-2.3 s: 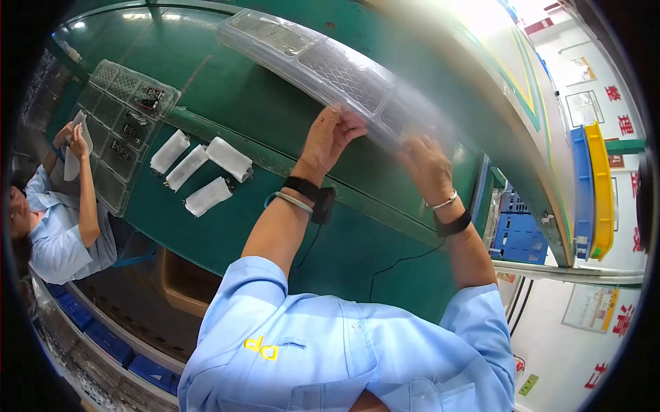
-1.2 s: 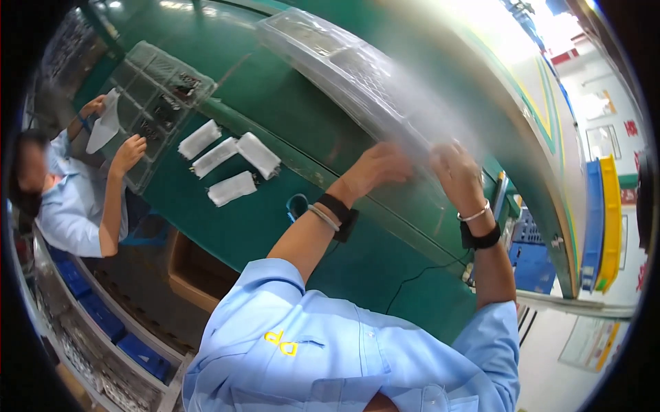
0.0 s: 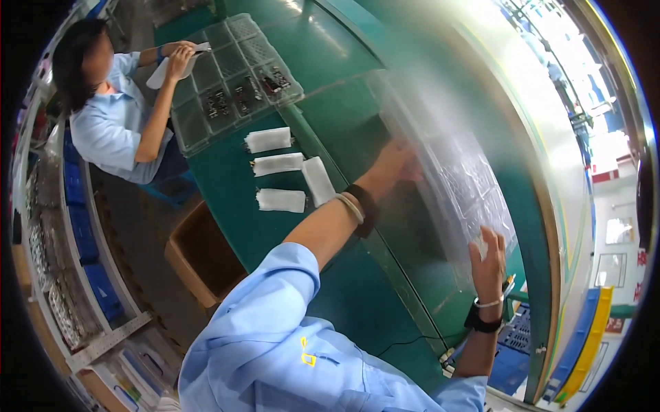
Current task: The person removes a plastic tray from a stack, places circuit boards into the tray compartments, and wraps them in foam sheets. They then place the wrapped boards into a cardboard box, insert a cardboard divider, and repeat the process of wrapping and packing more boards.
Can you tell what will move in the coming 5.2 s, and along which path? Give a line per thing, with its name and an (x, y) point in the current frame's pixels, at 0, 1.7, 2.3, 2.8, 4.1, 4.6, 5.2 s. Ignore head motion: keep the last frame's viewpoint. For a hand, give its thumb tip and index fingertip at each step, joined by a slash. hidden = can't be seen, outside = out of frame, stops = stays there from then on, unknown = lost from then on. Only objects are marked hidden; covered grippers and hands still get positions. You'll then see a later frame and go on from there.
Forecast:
clear plastic compartment tray: (438, 180) (415, 148) (418, 162) (427, 261) (366, 331) (366, 318) (351, 348)
blue anti-static wrist strap: (334, 242) (334, 242) (334, 242) (334, 242) (204, 276) (248, 317) (270, 330)
left hand: (416, 145)/(417, 146) (421, 155)/(419, 149) (410, 155)/(412, 151) (351, 190)/(361, 182) (204, 289)/(205, 280) (239, 336)/(243, 329) (257, 346)/(262, 344)
right hand: (475, 244)/(483, 231) (436, 194)/(453, 172) (472, 253)/(482, 243) (454, 362)/(458, 357) (338, 372)/(341, 368) (350, 363)/(355, 358) (327, 356)/(333, 347)

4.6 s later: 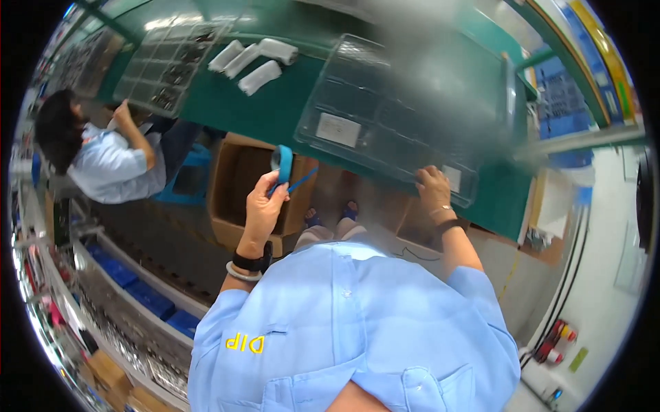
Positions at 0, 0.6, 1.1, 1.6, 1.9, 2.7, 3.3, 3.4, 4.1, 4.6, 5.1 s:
blue anti-static wrist strap: (283, 164) (307, 162) (290, 175) (254, 179) (262, 190) (231, 207) (230, 281) (230, 285) (214, 363) (175, 308) (241, 214)
left hand: (285, 187)/(285, 176) (307, 184)/(307, 175) (298, 193)/(300, 181) (263, 185)/(272, 169) (270, 197)/(281, 170) (256, 156)/(240, 129) (207, 158)/(198, 147) (201, 176)/(197, 163) (147, 261)/(139, 250) (137, 217)/(137, 210) (263, 135)/(269, 125)
right hand: (419, 185)/(419, 174) (382, 165)/(382, 155) (303, 167)/(300, 151) (272, 191)/(270, 176) (280, 189)/(279, 177) (257, 213)/(256, 213) (259, 265)/(243, 259) (259, 256)/(245, 252) (226, 247)/(214, 242) (219, 254)/(207, 252) (316, 195)/(307, 182)

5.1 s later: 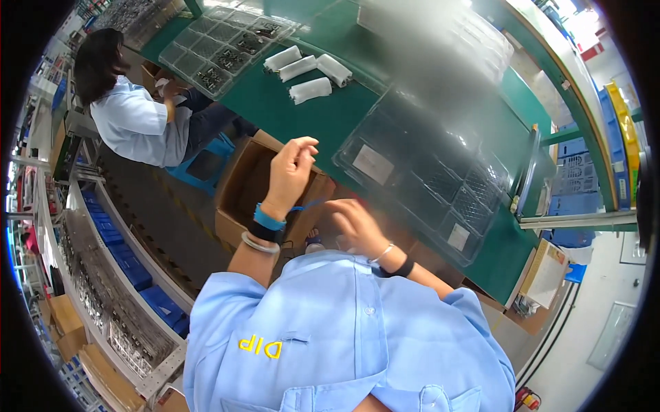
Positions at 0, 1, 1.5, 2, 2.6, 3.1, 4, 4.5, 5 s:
white foam wrapping sheet: (310, 91) (304, 92) (357, 110) (407, 133) (413, 144) (406, 149) (399, 154) (387, 150) (380, 135)
left hand: (305, 149)/(313, 141) (307, 100)/(302, 81) (353, 104)/(360, 106) (413, 148)/(401, 123) (424, 162)/(404, 135) (415, 165)/(396, 141) (406, 169)/(390, 143) (395, 171)/(380, 136) (378, 136)/(385, 122)
right hand: (337, 219)/(331, 205) (394, 208)/(395, 189) (367, 141)/(378, 120) (408, 157)/(419, 138) (416, 164)/(421, 158) (411, 167)/(415, 160) (406, 164)/(406, 167) (395, 159)/(399, 158) (406, 136)/(401, 138)

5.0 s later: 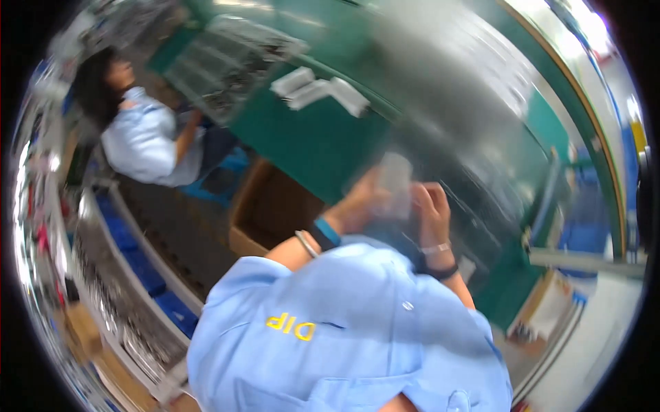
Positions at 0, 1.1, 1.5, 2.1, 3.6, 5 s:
white foam wrapping sheet: (394, 185) (484, 198) (482, 197) (504, 196) (524, 217) (496, 291)
left hand: (392, 194)/(401, 168) (445, 188)/(449, 188) (448, 193)/(447, 188) (445, 188)/(445, 183) (445, 205)/(430, 173) (415, 207)/(422, 194)
right hand: (422, 188)/(417, 188) (527, 209)/(523, 207) (521, 206)/(519, 194) (565, 209)/(557, 198) (594, 227)/(586, 211) (568, 358)/(571, 339)

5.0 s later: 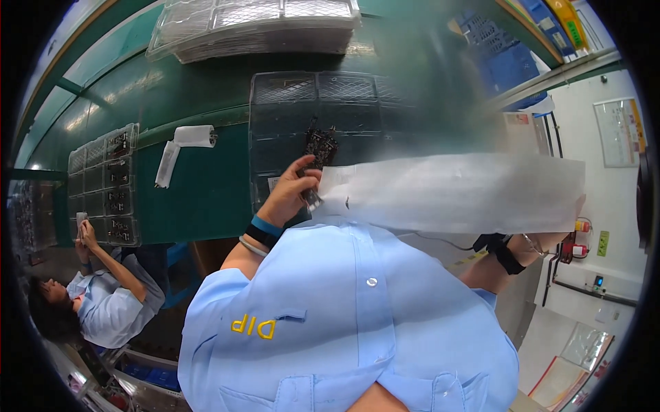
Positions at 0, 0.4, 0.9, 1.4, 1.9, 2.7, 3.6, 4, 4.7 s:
white foam wrapping sheet: (449, 194) (453, 155) (469, 179) (492, 190) (438, 172) (414, 134) (345, 188) (345, 188) (339, 181)
left hand: (316, 179)/(315, 159) (274, 141)/(267, 129) (329, 157)/(334, 141) (391, 183)/(410, 167) (418, 186)/(426, 182) (375, 189)/(385, 161) (323, 185)/(320, 155) (325, 198)/(332, 172) (309, 205)/(316, 176)
right hand: (574, 197)/(564, 177) (569, 195)/(566, 183) (564, 186)/(560, 170) (550, 173)/(537, 143) (487, 141)/(476, 154) (449, 135)/(424, 115) (403, 149)/(379, 159) (363, 160)/(346, 151) (357, 146)/(343, 151)

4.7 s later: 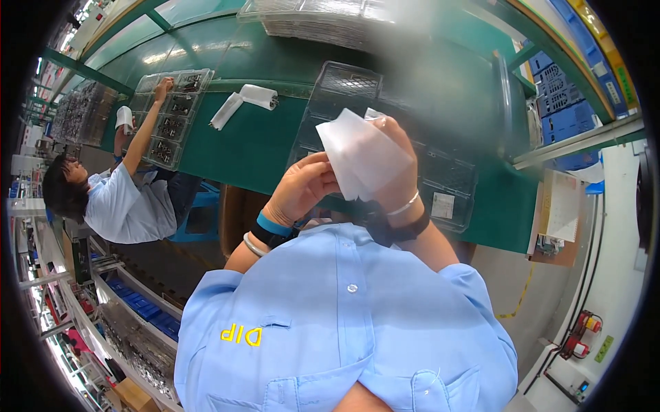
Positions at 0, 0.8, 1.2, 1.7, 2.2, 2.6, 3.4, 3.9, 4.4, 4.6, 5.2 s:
white foam wrapping sheet: (361, 154) (349, 133) (333, 136) (334, 130) (432, 250) (454, 251) hidden hidden hidden hidden hidden
small wired circuit board: hidden hidden hidden hidden hidden hidden hidden (433, 140) (445, 109) stops
small wired circuit board: hidden hidden hidden hidden hidden hidden hidden (345, 140) (373, 139) (407, 151) (450, 130)
left hand: (327, 167)/(345, 149) (339, 140)/(348, 132) (336, 135)/(342, 128) (331, 136)/(338, 135) (394, 199)/(399, 196) (359, 180)/(361, 174) (352, 145)/(346, 138) (343, 143)/(339, 138) (360, 143)/(357, 139) (399, 156)/(398, 153) (339, 171)/(336, 161)
right hand: (384, 126)/(370, 126) (372, 119)/(362, 120) (354, 129)/(351, 126) (329, 166)/(336, 145) (427, 254)/(428, 249) (476, 255)/(476, 250) (375, 149)/(373, 146) (439, 154)/(444, 146) (448, 117)/(453, 105) (421, 143)/(412, 138) (457, 128)/(458, 126)

